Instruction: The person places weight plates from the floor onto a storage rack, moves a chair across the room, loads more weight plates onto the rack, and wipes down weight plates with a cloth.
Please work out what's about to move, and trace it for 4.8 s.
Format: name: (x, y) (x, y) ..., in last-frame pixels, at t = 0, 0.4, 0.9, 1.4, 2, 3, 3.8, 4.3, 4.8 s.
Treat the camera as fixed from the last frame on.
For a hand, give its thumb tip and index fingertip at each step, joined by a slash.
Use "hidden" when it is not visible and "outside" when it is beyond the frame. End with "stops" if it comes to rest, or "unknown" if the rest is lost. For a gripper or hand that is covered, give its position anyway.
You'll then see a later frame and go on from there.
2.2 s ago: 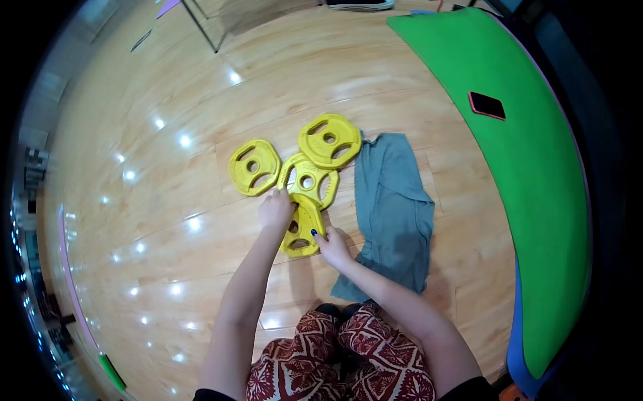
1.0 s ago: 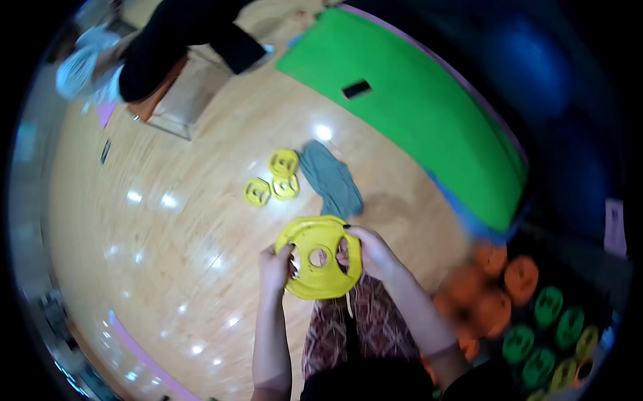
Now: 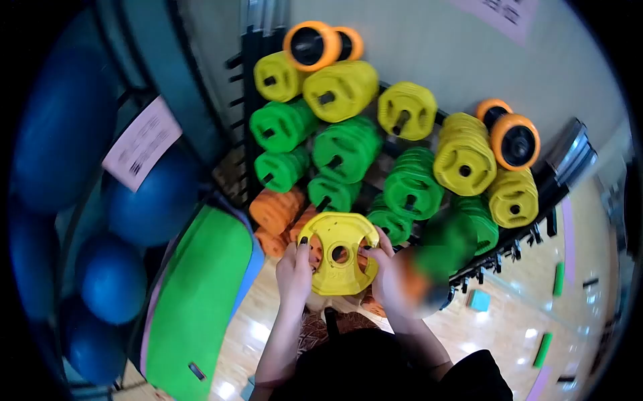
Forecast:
yellow weight plate: (339, 254) (379, 167) (392, 144) (405, 120) (408, 120) hidden hidden hidden hidden
left hand: (301, 245)/(307, 254) (352, 133)/(363, 139) (371, 118)/(374, 118) (387, 99)/(377, 93) (396, 109)/(381, 90) outside outside outside outside
right hand: (368, 251)/(371, 229) (421, 149)/(426, 141) (415, 122)/(430, 116) (414, 104)/(437, 102) (417, 112)/(435, 106) outside outside outside outside

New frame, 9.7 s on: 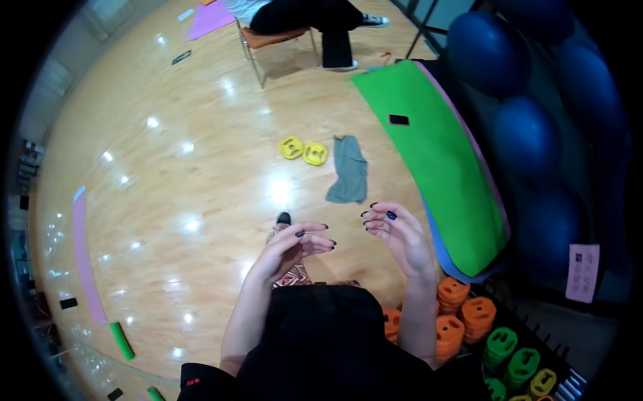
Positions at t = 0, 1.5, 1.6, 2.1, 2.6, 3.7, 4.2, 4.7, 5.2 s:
yellow weight plate: (315, 153) (315, 154) (316, 155) (322, 147) (346, 126) (475, 399) outside outside outside
left hand: (299, 230)/(323, 224) (307, 158)/(306, 165) (309, 159)/(306, 165) (316, 139)/(313, 141) (357, 105)/(354, 104) (503, 394)/(504, 391) outside outside outside
right hand: (392, 213)/(377, 203) (315, 143)/(319, 142) (316, 142)/(320, 143) (335, 139)/(332, 145) (356, 125)/(356, 127) outside outside outside outside

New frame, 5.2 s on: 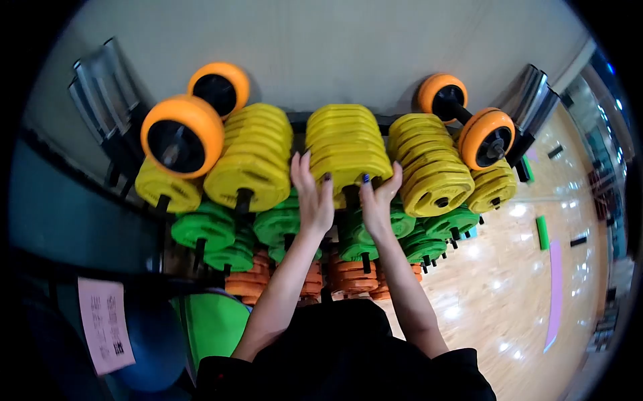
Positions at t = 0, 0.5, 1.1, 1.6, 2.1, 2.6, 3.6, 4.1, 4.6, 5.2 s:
yellow weight plate: (350, 178) (339, 169) (339, 169) (339, 169) (339, 169) (339, 169) (339, 169) (339, 169) (339, 169) hidden
yellow weight plate: outside outside outside outside outside outside outside outside (396, 341) (355, 204)
left hand: (328, 176)/(308, 154) (253, 363)/(244, 339) outside outside outside outside outside outside (377, 353)/(365, 340) (332, 207)/(309, 182)
right hand: (364, 180)/(397, 165) (281, 326)/(265, 300) outside outside outside outside outside outside (420, 342)/(418, 322) (375, 211)/(407, 187)

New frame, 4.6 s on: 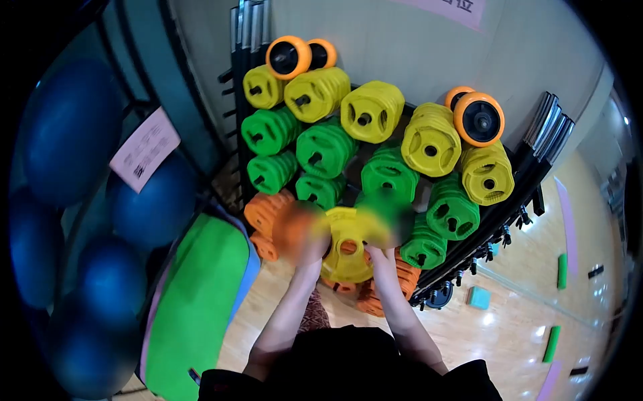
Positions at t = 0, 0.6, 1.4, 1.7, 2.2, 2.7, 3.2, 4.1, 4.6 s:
yellow weight plate: (348, 247) (362, 116) (366, 120) stops
green weight plate: (320, 154) (320, 154) (320, 154) (320, 154) (320, 154) (320, 154) (324, 161) (293, 207) (237, 328)
left hand: (324, 235)/(322, 223) (345, 101)/(341, 94) (348, 100)/(342, 96) (325, 123)/(322, 114) (306, 170)/(314, 169) (297, 141)/(289, 133) (304, 136)/(310, 143) (281, 174)/(291, 181) (262, 313)/(257, 325)
right hand: (367, 243)/(374, 228) (370, 115)/(398, 115) (373, 118)/(401, 119) (354, 152)/(382, 146) (344, 209)/(361, 198) (342, 159)/(351, 158) (356, 165)/(355, 168) (324, 221)/(319, 221) (228, 362)/(235, 369)

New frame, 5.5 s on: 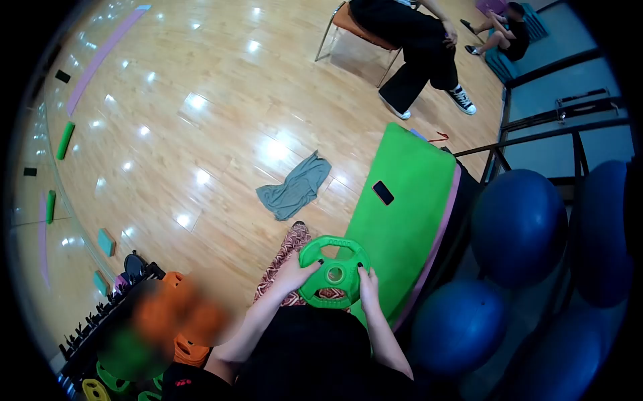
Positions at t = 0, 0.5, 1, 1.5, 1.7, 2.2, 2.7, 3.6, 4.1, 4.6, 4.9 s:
green weight plate: (335, 273) (356, 219) (337, 181) (339, 180) (342, 181) (331, 168) (331, 170) (325, 170) (325, 170) hidden hidden
grey-green cloth: (295, 187) (295, 187) (295, 187) (295, 187) (295, 187) (269, 201) (269, 203) (269, 203) (269, 203) (269, 203) hidden
left hand: (317, 263)/(303, 259) (339, 207)/(328, 208) (326, 177)/(318, 183) (320, 177)/(314, 181) (310, 182)/(304, 182) (283, 192)/(280, 196) (324, 181)/(319, 185) (296, 199)/(302, 200) (267, 323)/(269, 317) outside outside
right hand: (361, 267)/(359, 265) (376, 212)/(370, 216) (345, 174)/(349, 179) (348, 174)/(348, 178) (352, 175)/(352, 177) (338, 160)/(344, 164) (340, 164)/(347, 169) (315, 185)/(312, 190) (252, 294)/(248, 294) outside outside

